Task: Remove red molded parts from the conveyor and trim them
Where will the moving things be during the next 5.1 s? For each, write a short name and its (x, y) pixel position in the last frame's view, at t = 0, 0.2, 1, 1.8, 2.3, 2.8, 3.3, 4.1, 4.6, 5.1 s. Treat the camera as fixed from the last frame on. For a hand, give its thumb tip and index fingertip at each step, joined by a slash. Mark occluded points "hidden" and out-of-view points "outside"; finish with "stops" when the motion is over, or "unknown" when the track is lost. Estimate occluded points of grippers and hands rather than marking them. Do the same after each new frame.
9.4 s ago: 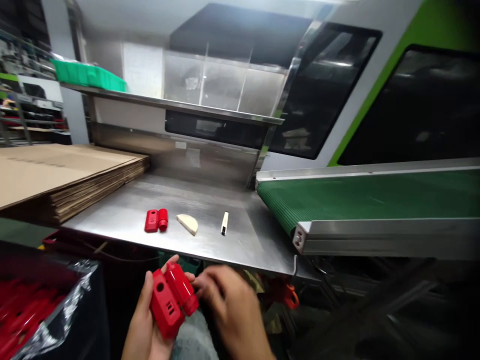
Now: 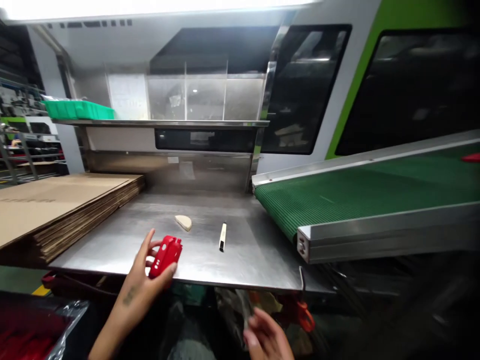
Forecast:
red molded plastic housing: (166, 257) (187, 309) (164, 356) outside outside outside outside outside outside outside
cream half-round sponge: (184, 222) (184, 222) (184, 222) (184, 222) (184, 222) (184, 222) (184, 222) (184, 222) (184, 222) (183, 300)
left hand: (174, 258)/(154, 230) (194, 330)/(162, 264) outside/(153, 317) outside/(154, 339) outside/(165, 324) outside/(153, 328) (130, 353)/(151, 320) (149, 341)/(167, 324) unknown

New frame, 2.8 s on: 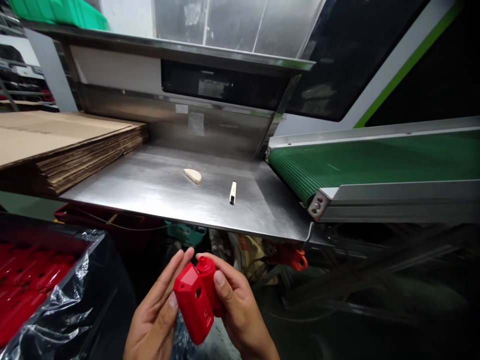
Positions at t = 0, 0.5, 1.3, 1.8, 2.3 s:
red molded plastic housing: (199, 298) (187, 300) (182, 291) (168, 293) (151, 294)
cream half-round sponge: (193, 176) (193, 176) (193, 176) (193, 176) (198, 238)
left hand: (174, 284)/(177, 255) (158, 271)/(172, 250) (170, 265)/(184, 255) unknown
right hand: (214, 269)/(200, 255) (205, 271)/(197, 260) (196, 272)/(193, 265) (216, 178)/(217, 176) (191, 220)/(196, 202)

